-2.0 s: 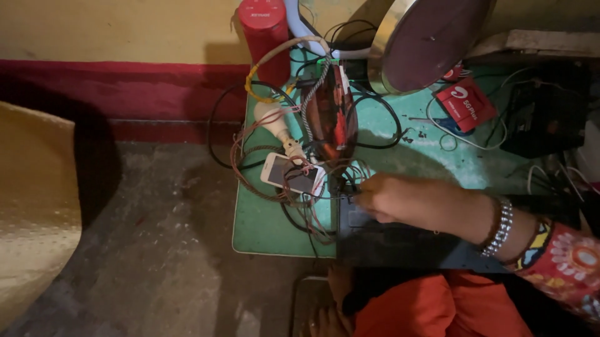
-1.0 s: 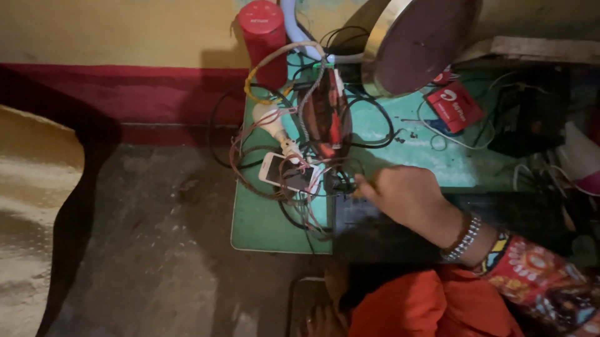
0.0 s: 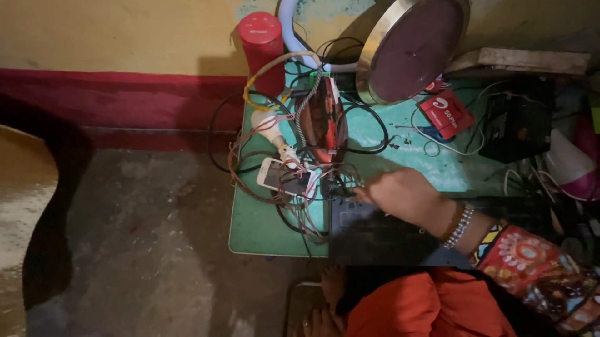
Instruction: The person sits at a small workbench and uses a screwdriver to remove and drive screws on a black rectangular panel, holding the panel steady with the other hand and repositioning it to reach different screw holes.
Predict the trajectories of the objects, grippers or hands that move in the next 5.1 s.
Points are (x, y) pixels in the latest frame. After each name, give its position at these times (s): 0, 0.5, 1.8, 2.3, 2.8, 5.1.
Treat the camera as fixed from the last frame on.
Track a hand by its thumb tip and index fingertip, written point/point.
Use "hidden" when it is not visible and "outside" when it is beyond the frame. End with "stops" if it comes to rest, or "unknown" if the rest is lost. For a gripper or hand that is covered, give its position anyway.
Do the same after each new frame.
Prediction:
yellow-handled screwdriver: (362, 195) (347, 192) (432, 190) (405, 147) (456, 150) (341, 231)
right hand: (359, 196)/(383, 196) (368, 202)/(351, 195) (420, 197)/(412, 196) (397, 155)/(405, 153) (433, 161)/(436, 161) (325, 253)/(330, 251)

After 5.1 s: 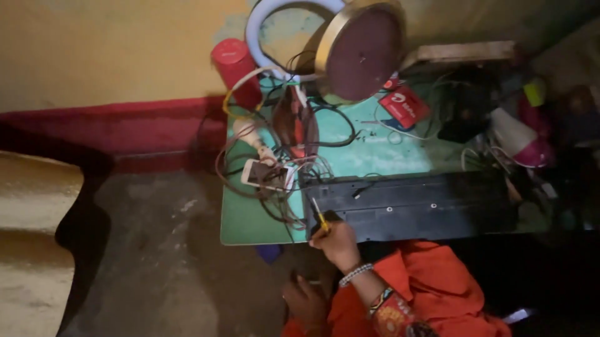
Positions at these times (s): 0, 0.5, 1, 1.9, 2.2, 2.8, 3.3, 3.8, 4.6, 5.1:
yellow-handled screwdriver: (322, 221) (324, 219) (322, 223) (318, 218) (328, 214) (439, 229) (445, 240) (406, 242) (450, 254) (500, 246)
black rectangular keyboard panel: (411, 208) (412, 203) (419, 202) (416, 202) (427, 204) (429, 206) (427, 207) (427, 207) (426, 204) (447, 206)
left hand: (312, 318)/(318, 313) (297, 245)/(308, 238) (302, 244)/(314, 242) (299, 261)/(309, 257) (306, 250)/(316, 246) (306, 238)/(316, 237) (321, 237)/(324, 236) (329, 239)/(328, 240) (330, 242)/(328, 237) (340, 240)/(340, 240)
right hand: (310, 242)/(315, 240) (323, 229)/(324, 227) (326, 230)/(324, 232) (325, 229)/(327, 228) (333, 224)/(332, 218) (429, 240)/(418, 243) (449, 259)/(444, 250) (408, 256)/(399, 248) (473, 252)/(464, 254) (553, 212)/(556, 218)

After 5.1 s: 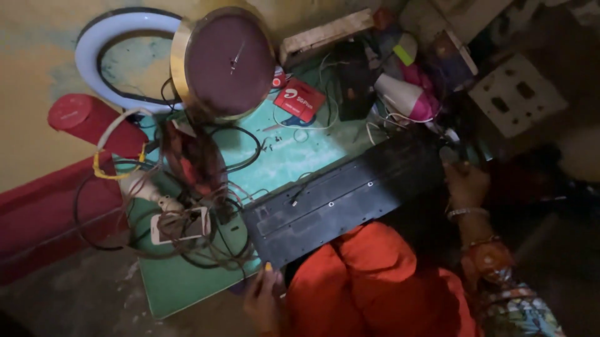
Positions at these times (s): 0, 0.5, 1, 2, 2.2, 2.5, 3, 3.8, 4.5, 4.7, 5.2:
yellow-handled screwdriver: (410, 217) (447, 192) (336, 264) (295, 279) (294, 279) (299, 279) (289, 280) (284, 280) (281, 278) (267, 279) (263, 276)
black rectangular keyboard panel: (352, 197) (348, 196) (342, 199) stops
right hand: (446, 164)/(451, 168) (449, 154)/(443, 163) (345, 260)/(348, 252) (296, 283)/(309, 281) (296, 282)/(308, 279) (302, 284)/(313, 281) (290, 287)/(301, 281) (283, 285)/(294, 277) (279, 283)/(290, 272) (263, 284)/(268, 269) (259, 280)/(262, 265)

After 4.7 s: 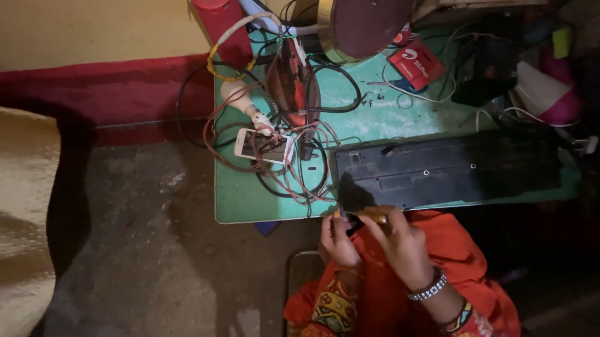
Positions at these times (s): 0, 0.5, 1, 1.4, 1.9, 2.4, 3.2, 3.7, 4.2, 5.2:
yellow-handled screwdriver: (372, 217) (369, 213) (367, 207) (366, 206) (358, 213) (355, 207) (392, 209) (381, 215) (376, 216) (357, 212)
right hand: (366, 220)/(376, 208) (363, 215)/(371, 203) (360, 212)/(367, 200) (359, 212)/(362, 199) (358, 219)/(355, 206) (353, 210)/(359, 197) (399, 213)/(398, 203) (385, 220)/(387, 208) (387, 223)/(381, 207) (358, 216)/(353, 210)

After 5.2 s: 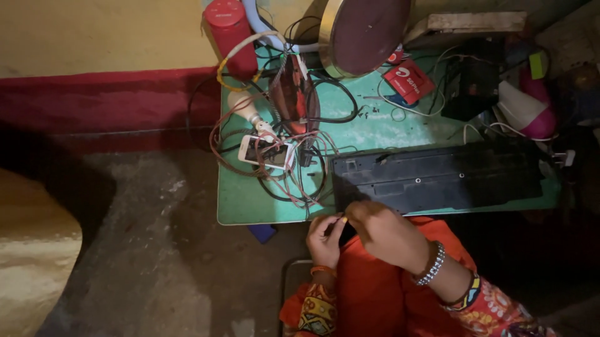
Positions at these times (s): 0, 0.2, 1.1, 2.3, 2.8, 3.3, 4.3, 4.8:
yellow-handled screwdriver: (354, 217) (357, 217) (443, 266) (456, 265) (459, 264) (458, 263) (465, 265) (420, 243)
left hand: (342, 220)/(339, 216) (343, 220)/(341, 214) (341, 218)/(338, 214) (346, 217)/(345, 210) (349, 217)/(346, 213) (345, 225)/(346, 209) (325, 206)/(319, 195) (331, 214)/(336, 217)
right hand: (355, 221)/(351, 215) (376, 226)/(355, 217) (447, 272)/(453, 265) (463, 270)/(464, 262) (466, 269)/(466, 262) (463, 268)/(465, 261) (478, 267)/(475, 261) (428, 251)/(428, 239)

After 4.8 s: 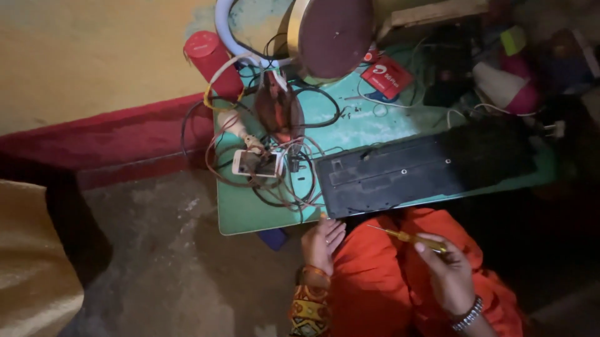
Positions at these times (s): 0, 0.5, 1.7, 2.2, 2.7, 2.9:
yellow-handled screwdriver: (412, 240) (390, 224) (361, 236) (358, 234) (345, 215) (344, 218)
right hand: (421, 247)/(421, 234) (397, 227)/(397, 219) (361, 243)/(368, 230) (360, 241)/(364, 226) (347, 223)/(344, 210) (345, 227)/(342, 214)

